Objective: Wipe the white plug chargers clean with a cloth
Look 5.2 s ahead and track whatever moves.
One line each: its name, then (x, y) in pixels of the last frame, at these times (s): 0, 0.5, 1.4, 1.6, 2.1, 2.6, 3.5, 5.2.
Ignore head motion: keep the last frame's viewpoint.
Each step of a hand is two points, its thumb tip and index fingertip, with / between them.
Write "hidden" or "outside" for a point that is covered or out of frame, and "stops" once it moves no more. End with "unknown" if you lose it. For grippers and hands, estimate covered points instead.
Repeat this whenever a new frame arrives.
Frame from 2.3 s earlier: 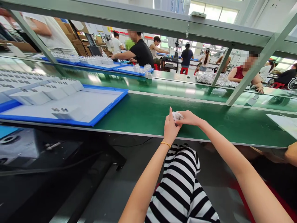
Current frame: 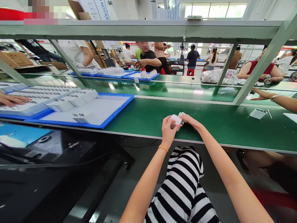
white plug charger: (176, 121) (176, 122) (176, 121) (176, 121) (177, 122) (177, 122) (177, 122) (95, 115)
left hand: (180, 125)/(176, 124) (179, 124)/(176, 119) (181, 125)/(179, 120) (181, 124)/(179, 120) (178, 123)/(179, 120) (178, 123)/(179, 119) (180, 126)/(176, 116) (106, 115)/(79, 105)
right hand: (177, 116)/(179, 118) (179, 117)/(179, 116) (178, 116)/(179, 113) (178, 116)/(179, 113) (178, 116)/(178, 113) (179, 116)/(179, 112) (179, 117)/(180, 112) (181, 111)/(180, 112)

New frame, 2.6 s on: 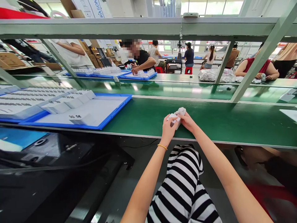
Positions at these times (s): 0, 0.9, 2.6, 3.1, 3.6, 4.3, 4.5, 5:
white plug charger: (175, 121) (175, 121) (92, 116) (94, 114) (93, 117) (92, 117) (92, 117) (81, 117)
row of white plug chargers: (81, 119) (81, 119) (81, 119) (81, 119) (81, 119) (81, 119) (81, 119) (68, 118)
left hand: (176, 121)/(178, 118) (179, 125)/(175, 115) (103, 116)/(75, 106) (103, 115)/(79, 108) (102, 118)/(76, 112) (104, 124)/(105, 120) (104, 124)/(104, 120) (94, 122)/(91, 119)

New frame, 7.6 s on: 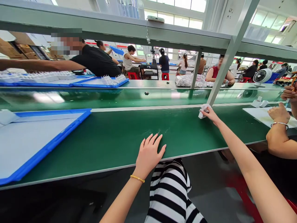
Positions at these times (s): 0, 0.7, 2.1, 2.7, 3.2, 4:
white wiping cloth: (206, 108) (176, 128) (170, 138) (169, 137) (161, 130) (160, 131)
white plug charger: (202, 115) (166, 137) (162, 137) (160, 141) (161, 142) (161, 144)
left hand: (163, 145)/(162, 136) (162, 144)/(163, 131) (165, 149)/(168, 136) (165, 147)/(156, 128) (166, 148)/(161, 132) (167, 149)/(162, 139)
right hand: (200, 111)/(202, 109) (174, 132)/(177, 135) (169, 136)/(169, 143) (165, 142)/(167, 145) (164, 138)/(162, 138) (164, 139)/(162, 140)

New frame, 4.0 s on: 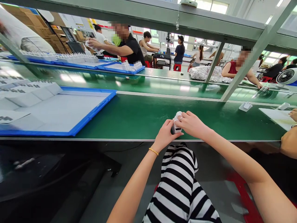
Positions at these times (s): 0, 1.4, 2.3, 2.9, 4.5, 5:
white wiping cloth: (178, 116) (188, 126) (190, 125) (193, 123) stops
left hand: (182, 133)/(178, 124) (182, 133)/(182, 122) (178, 128)/(177, 117) (173, 130)/(170, 114) unknown
right hand: (181, 124)/(179, 124) (188, 121)/(189, 128) (191, 121)/(191, 128) (186, 124)/(190, 127) (187, 123)/(188, 128) (187, 123)/(189, 128)

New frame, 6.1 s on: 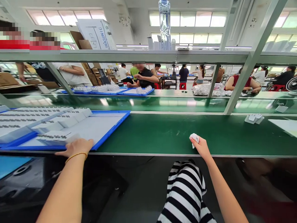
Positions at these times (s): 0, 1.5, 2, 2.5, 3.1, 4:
white wiping cloth: (194, 139) hidden (268, 114) (256, 113) (221, 118) (206, 134)
bunch of white plug chargers: (252, 119) (252, 119) (252, 119) (246, 118) (216, 125) (195, 130)
left hand: (95, 141)/(89, 143) (193, 140)/(191, 134) (192, 142)/(193, 136) (192, 143)/(193, 137) (194, 140)/(195, 135) (193, 138)/(191, 128)

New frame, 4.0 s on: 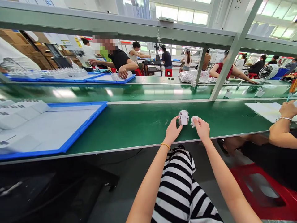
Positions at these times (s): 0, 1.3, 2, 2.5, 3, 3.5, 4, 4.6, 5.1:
white wiping cloth: (194, 121) (192, 123) (187, 119) stops
left hand: (181, 125)/(179, 116) (190, 132)/(186, 118) (190, 132)/(186, 120) (191, 132)/(188, 121) (190, 132)/(188, 122) (190, 132)/(188, 121) (191, 133)/(185, 116) (191, 133)/(187, 120) (190, 132)/(188, 121)
right hand: (194, 118)/(194, 125) (189, 125)/(191, 130) (189, 123)/(188, 124) (190, 123)/(187, 124) (190, 124)/(188, 125) (190, 124)/(187, 126) (189, 124)/(189, 126) (190, 124)/(188, 125) (190, 125)/(187, 124)

